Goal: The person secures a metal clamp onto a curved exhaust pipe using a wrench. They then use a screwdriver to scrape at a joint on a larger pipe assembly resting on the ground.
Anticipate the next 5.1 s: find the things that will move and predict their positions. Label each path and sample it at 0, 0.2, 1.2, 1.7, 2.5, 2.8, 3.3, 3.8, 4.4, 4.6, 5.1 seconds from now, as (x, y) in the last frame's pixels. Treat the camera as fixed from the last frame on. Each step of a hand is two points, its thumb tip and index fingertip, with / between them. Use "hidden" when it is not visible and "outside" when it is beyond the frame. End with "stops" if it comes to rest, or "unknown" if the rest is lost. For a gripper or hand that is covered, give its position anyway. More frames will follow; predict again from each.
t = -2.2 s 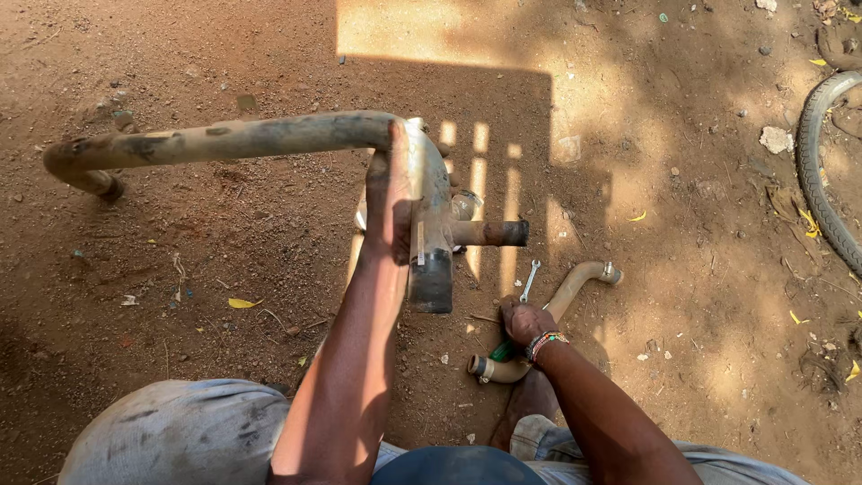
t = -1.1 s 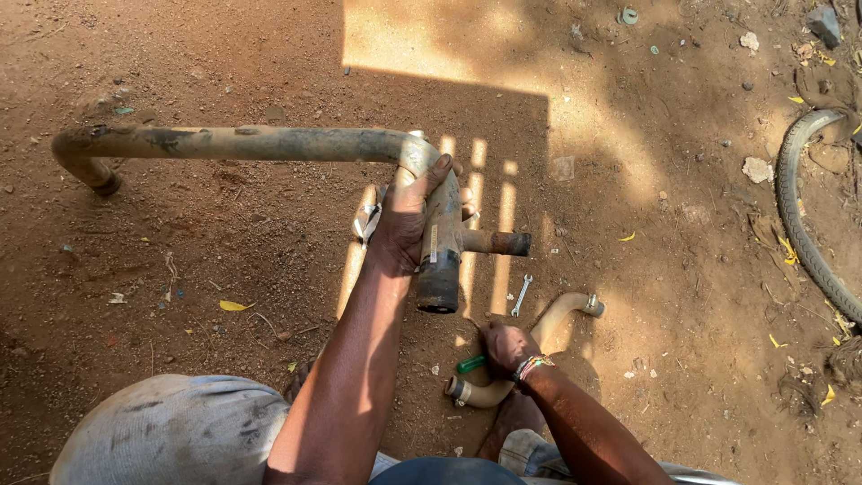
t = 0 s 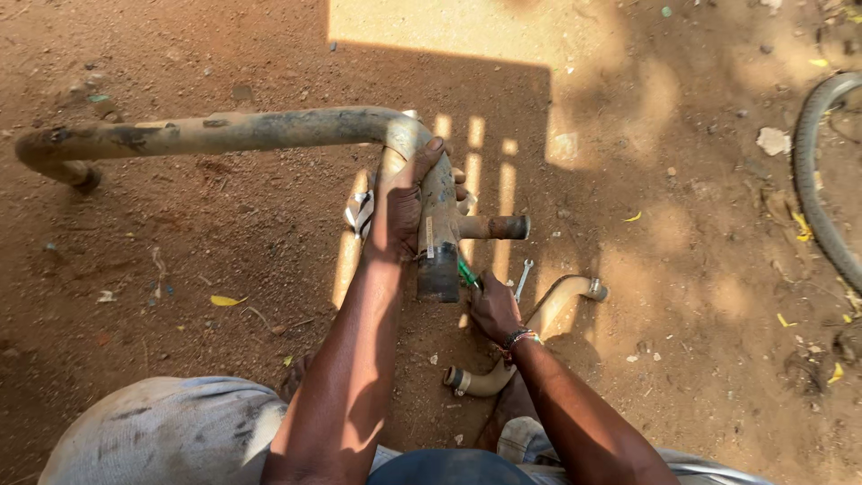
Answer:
long bent metal pipe with side branch: (296, 128) (293, 133) (293, 141) (295, 141) (293, 155) (292, 149) (286, 140) (288, 141) (294, 159) (282, 136) (294, 151)
green-handled screwdriver: (471, 279) (526, 215) (588, 333) (676, 326) (575, 302) (543, 288) (693, 317) (555, 294) (577, 299) (634, 277) (631, 272)
left hand: (437, 146)/(439, 143) (442, 143)/(438, 137) (449, 152)/(434, 136) (449, 158)/(433, 132) (444, 156)/(439, 149) (445, 159)/(440, 155) (440, 159)/(428, 149) (435, 163)/(441, 146) (441, 167)/(442, 166) (434, 169)/(439, 167) (446, 159)/(443, 157)
right hand: (473, 288)/(479, 283) (531, 235)/(518, 242) (573, 298)/(556, 293) (606, 263)/(594, 251) (574, 253)/(568, 258) (544, 251)/(535, 256) (602, 248)/(600, 255) (524, 244)/(526, 247) (560, 255)/(554, 254) (550, 273)/(552, 272) (597, 258)/(615, 220)

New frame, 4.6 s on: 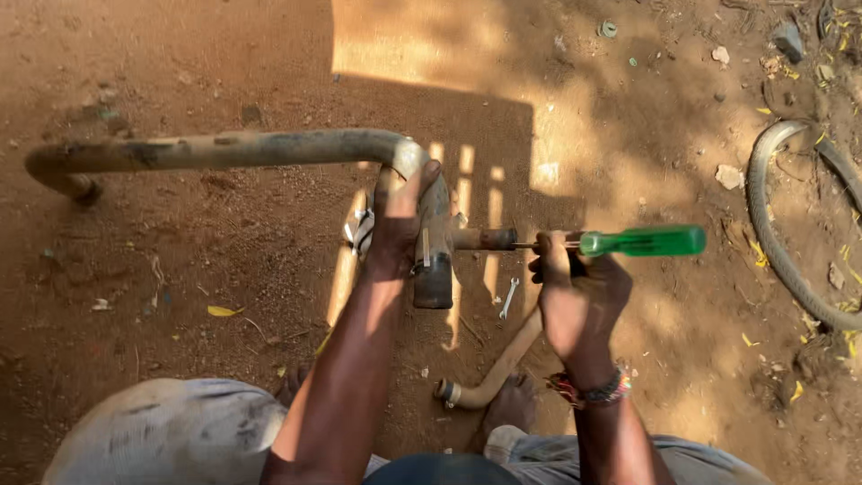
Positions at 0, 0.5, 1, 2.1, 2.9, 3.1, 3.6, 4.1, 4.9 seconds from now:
long bent metal pipe with side branch: (296, 147) (308, 160) (309, 159) (294, 141) (285, 164) (293, 157) (276, 150) (281, 165) (273, 158)
green-handled screwdriver: (603, 242) (595, 224) (580, 278) (644, 280) (613, 290) (584, 257) (651, 271) (588, 273) (572, 277)
left hand: (430, 181)/(433, 180) (442, 171)/(437, 171) (439, 175)/(433, 169) (424, 179)/(424, 163) (419, 166)/(433, 164) (417, 170)/(423, 154) (422, 173)/(418, 163) (425, 158)/(410, 133) (414, 165)/(393, 135)
right hand: (532, 270)/(533, 270) (572, 249)/(585, 220) (579, 262)/(577, 255) (596, 264)/(598, 258) (577, 272)/(563, 265) (563, 238)/(555, 241) (614, 265)/(608, 253) (568, 254)/(563, 252) (595, 274)/(569, 261)

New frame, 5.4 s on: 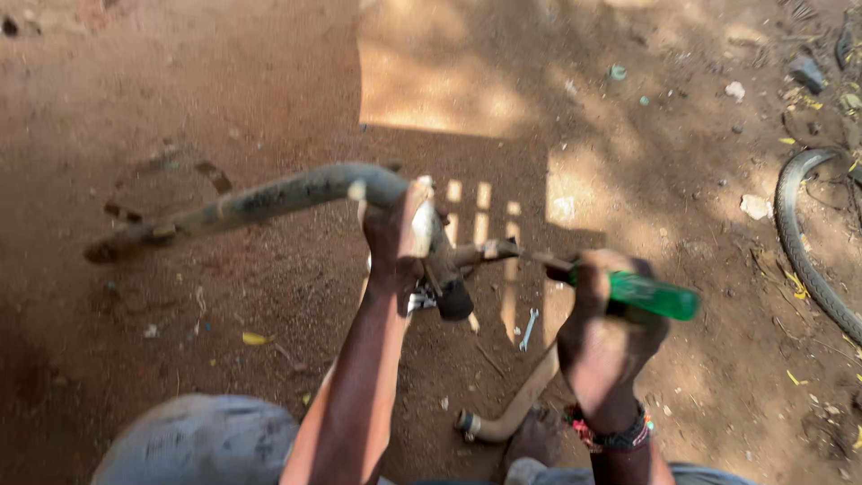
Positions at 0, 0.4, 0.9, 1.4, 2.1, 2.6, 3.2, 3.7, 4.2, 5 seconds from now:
long bent metal pipe with side branch: (294, 193) (296, 201) (284, 205) (297, 201) (297, 187) (321, 205) (327, 207) (326, 196) (324, 223) (329, 212)
green-handled screwdriver: (614, 284) (591, 301) (595, 298) (550, 300) (614, 279) (582, 285) (566, 283) (631, 292) (614, 302) (564, 298)
left hand: (433, 225)/(401, 173) (425, 200)/(408, 181) (422, 195)/(412, 183) (427, 191)/(419, 185) (430, 202)/(428, 203) (445, 214)/(448, 216) (428, 212)/(442, 218) (427, 225)/(438, 234) (421, 228)/(435, 236) (431, 215)/(436, 222)
right hand: (582, 277)/(570, 279) (569, 281)/(568, 277) (562, 284)/(557, 286) (538, 286)/(535, 279) (575, 274)/(573, 269) (557, 270)/(564, 269) (554, 270)/(549, 270) (584, 276)/(587, 275) (584, 282)/(586, 281) (555, 270)/(548, 269)

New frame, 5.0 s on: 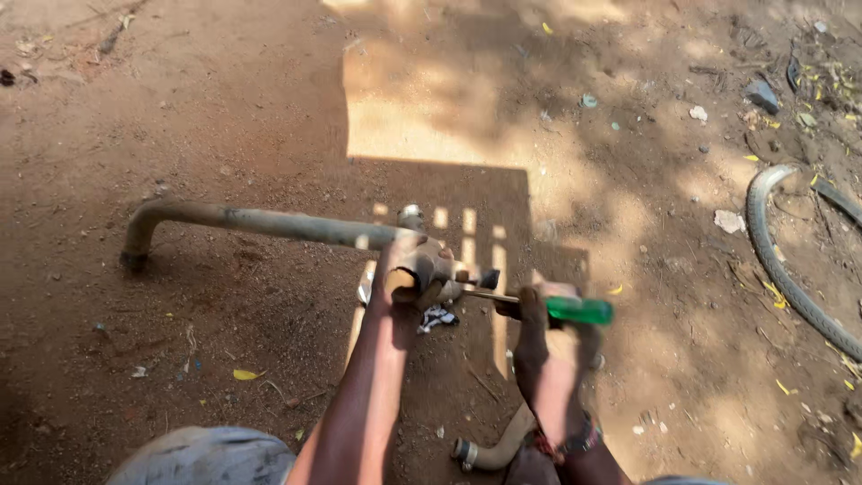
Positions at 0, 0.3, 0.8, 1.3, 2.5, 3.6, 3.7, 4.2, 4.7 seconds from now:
long bent metal pipe with side branch: (321, 230) (315, 234) (315, 226) (316, 224) (315, 251) (315, 226) (314, 232) (318, 221) (317, 215)
green-handled screwdriver: (552, 307) (567, 303) (543, 302) (584, 301) (605, 292) (621, 319) (572, 306) (590, 307) (583, 300)
left hand: (421, 231)/(427, 237) (422, 227)/(428, 230) (409, 225)/(424, 234) (420, 232)/(436, 242) (392, 216)/(439, 249) (415, 246)/(426, 249) (417, 238)/(427, 241) (410, 239)/(422, 237) (404, 225)/(424, 224)
right hand: (542, 280)/(536, 280) (543, 270)/(543, 264) (527, 284)/(521, 286) (554, 284)/(551, 280) (577, 267)/(571, 274) (574, 295)/(564, 294) (549, 282)/(541, 285) (558, 307)/(552, 299) (558, 288)/(554, 288)

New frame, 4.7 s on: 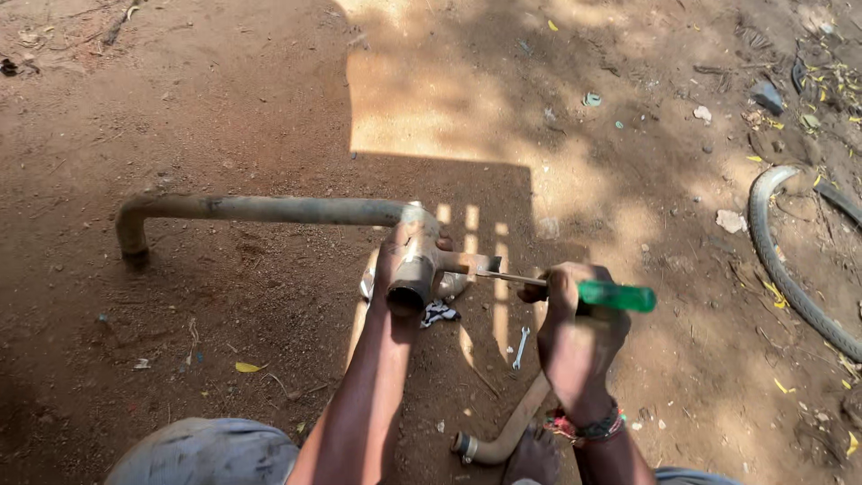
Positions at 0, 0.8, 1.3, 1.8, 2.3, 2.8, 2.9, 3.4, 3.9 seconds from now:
long bent metal pipe with side branch: (321, 210) (317, 219) (320, 233) (313, 235) (321, 239) (314, 229) (318, 247) (322, 252) (318, 267)
green-handled screwdriver: (585, 291) (586, 300) (561, 289) (630, 298) (541, 283) (613, 289) (553, 290) (527, 266) (525, 264)
left hand: (407, 219)/(427, 218) (403, 221)/(420, 223) (414, 223)/(424, 235) (413, 217)/(418, 237) (419, 214)/(429, 233) (410, 211)/(416, 238) (414, 211)/(419, 238) (416, 229)/(436, 233) (438, 241)/(434, 234)
right hand: (560, 279)/(556, 279) (560, 278)/(552, 276) (542, 276)/(544, 270) (596, 283)/(587, 278) (536, 273)/(528, 275) (577, 284)/(569, 279) (553, 275)/(540, 272) (545, 248)/(517, 250) (544, 242)/(517, 248)

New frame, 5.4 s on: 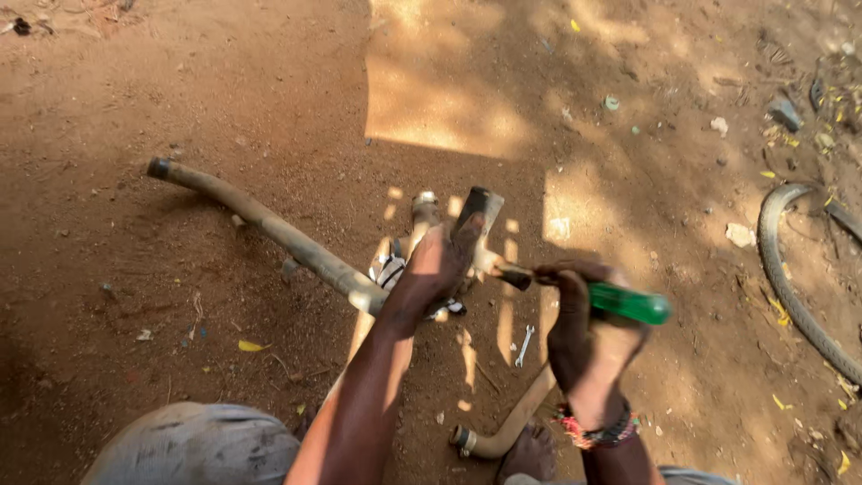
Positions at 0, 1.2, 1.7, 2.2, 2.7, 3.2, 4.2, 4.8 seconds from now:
long bent metal pipe with side branch: (321, 261) (318, 263) (322, 254) (318, 263) (323, 267) (321, 256) (325, 234) (329, 247)
green-handled screwdriver: (595, 295) (644, 245) (636, 291) (613, 308) (594, 285) (647, 313) (717, 292) (720, 319)
left hand: (471, 206)/(462, 220) (466, 217)/(441, 226) (470, 231)/(464, 247) (462, 200)/(472, 210) (465, 211)/(470, 224) (465, 202)/(457, 210) (464, 220)/(461, 223) (459, 233)/(459, 230)
right hand: (570, 263)/(557, 264) (666, 198)/(626, 250) (616, 247)/(590, 288) (616, 263)/(598, 299) (632, 265)/(614, 307) (639, 279)/(612, 311) (753, 245)/(676, 298) (770, 266)/(688, 315)

